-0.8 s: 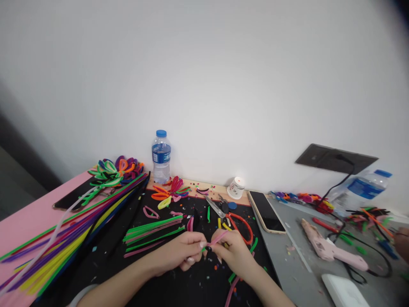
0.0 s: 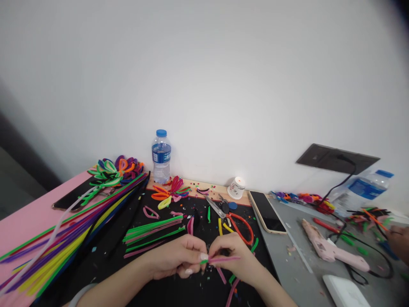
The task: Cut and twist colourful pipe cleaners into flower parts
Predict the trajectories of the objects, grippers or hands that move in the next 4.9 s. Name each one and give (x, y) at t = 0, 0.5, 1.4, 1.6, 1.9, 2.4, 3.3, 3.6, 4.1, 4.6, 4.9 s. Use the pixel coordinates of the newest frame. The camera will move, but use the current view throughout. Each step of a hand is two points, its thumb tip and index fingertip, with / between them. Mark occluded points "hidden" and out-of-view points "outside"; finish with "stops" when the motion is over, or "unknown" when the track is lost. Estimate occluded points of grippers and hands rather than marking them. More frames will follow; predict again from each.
pink and green pipe cleaner bunch: (207, 260) (208, 256) (211, 245) (209, 241) (209, 245) (209, 251) (204, 234) (204, 235) (201, 231) (197, 234) (198, 234)
left hand: (208, 259)/(202, 266) (209, 253)/(204, 262) (209, 247)/(204, 260) (209, 242)/(203, 250) (210, 244)/(204, 252) (211, 253)/(203, 263) (209, 239)/(207, 242) (207, 237)/(206, 239) (206, 232)/(202, 228) (204, 228)/(201, 233) (206, 232)/(202, 236)
right hand: (207, 264)/(207, 263) (205, 252)/(209, 265) (210, 236)/(216, 248) (216, 231)/(214, 229) (211, 247)/(210, 244) (212, 248)/(215, 257) (206, 251)/(207, 236) (210, 246)/(207, 235) (209, 242)/(207, 246) (209, 239)/(210, 247) (216, 228)/(220, 244)

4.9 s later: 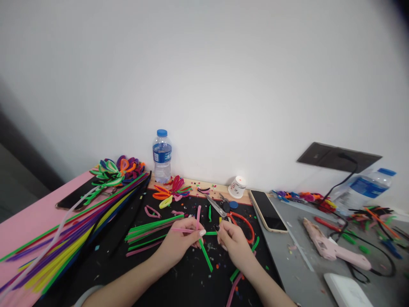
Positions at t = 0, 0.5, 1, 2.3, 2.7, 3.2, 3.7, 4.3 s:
left hand: (207, 231)/(204, 235) (206, 233)/(210, 225) (202, 226)/(203, 232) (206, 231)/(199, 243) (201, 223)/(192, 235) (201, 222)/(195, 235) (203, 224)/(198, 235) (207, 229)/(201, 236)
right hand: (217, 227)/(221, 242) (218, 222)/(224, 238) (217, 224)/(222, 240) (216, 228)/(222, 240) (218, 232)/(224, 237) (216, 235)/(222, 247) (220, 228)/(226, 239) (222, 223)/(226, 234)

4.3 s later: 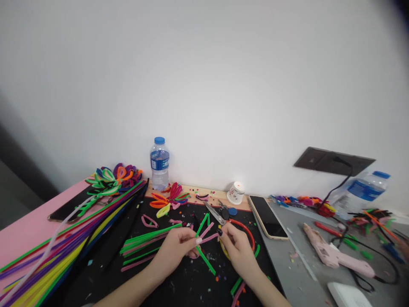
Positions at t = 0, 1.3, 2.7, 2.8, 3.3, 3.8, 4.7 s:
pink and green pipe cleaner bunch: (198, 241) (200, 242) (203, 248) (202, 249) (201, 245) (198, 236) (201, 243)
left hand: (205, 239)/(199, 246) (202, 239)/(195, 248) (205, 246)/(201, 255) (205, 247)/(201, 257) (204, 242)/(199, 254) (200, 233)/(200, 236) (203, 242)/(201, 227)
right hand: (221, 232)/(225, 244) (260, 213)/(270, 205) (218, 239)/(213, 238) (218, 239)/(215, 239) (215, 233)/(220, 243) (207, 253)/(209, 257) (213, 238)/(216, 239)

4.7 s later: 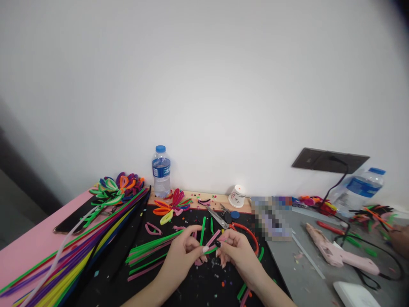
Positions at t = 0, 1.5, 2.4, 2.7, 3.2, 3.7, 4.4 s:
pink and green pipe cleaner bunch: (206, 247) (211, 248) (212, 249) (212, 250) (211, 258) stops
left hand: (207, 247)/(204, 231) (206, 247)/(214, 244) (209, 252)/(216, 245) (209, 254)/(217, 252) (208, 257)/(206, 276) (208, 259)/(208, 276) (207, 260)/(208, 275)
right hand: (216, 242)/(220, 243) (220, 238)/(222, 245) (217, 242)/(221, 247) (214, 245)/(217, 253) (212, 253)/(216, 257) (214, 246)/(219, 274) (215, 252)/(219, 269)

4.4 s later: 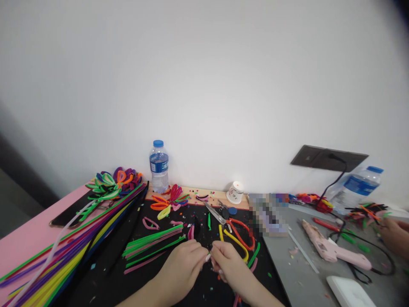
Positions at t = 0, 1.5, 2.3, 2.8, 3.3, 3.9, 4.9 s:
pink and green pipe cleaner bunch: (209, 255) (192, 231) (189, 232) (191, 236) (190, 236) (188, 241) (188, 231)
scissors with orange and yellow handles: (226, 223) (225, 222) (215, 239) (214, 242) (214, 243) (216, 244) (212, 240)
left hand: (203, 255)/(204, 269) (193, 227)/(194, 241) (189, 223)/(190, 238) (192, 226)/(191, 243) (191, 227)/(192, 243) (195, 231)/(194, 243) (194, 234)/(193, 221)
right hand: (211, 247)/(215, 263) (234, 238)/(234, 235) (219, 253)/(224, 249) (217, 255)/(223, 252) (215, 256)/(223, 253) (218, 259)/(227, 252) (213, 252)/(225, 257)

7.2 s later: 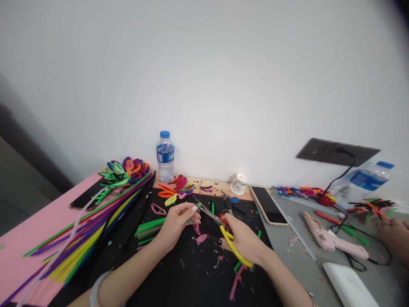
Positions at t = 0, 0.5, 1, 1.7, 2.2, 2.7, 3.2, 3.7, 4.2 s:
pink and green pipe cleaner bunch: (196, 217) (198, 219) (198, 220) (200, 219) (198, 218) (208, 226) (211, 226) (213, 226) (214, 228)
scissors with orange and yellow handles: (222, 223) (221, 225) (221, 225) (228, 214) stops
left hand: (198, 208)/(198, 211) (201, 212)/(202, 216) (202, 213)/(203, 219) (203, 214)/(204, 218) (204, 213)/(203, 215) (211, 225)/(206, 226) (208, 221)/(203, 226) (208, 225)/(204, 235) (212, 231)/(212, 239)
right hand: (220, 240)/(227, 232) (221, 241)/(229, 233) (221, 241)/(231, 235) (229, 222)/(236, 228) (234, 220)/(236, 218) (215, 235)/(218, 245) (223, 227)/(223, 236) (219, 225)/(219, 233) (218, 229)/(221, 237)

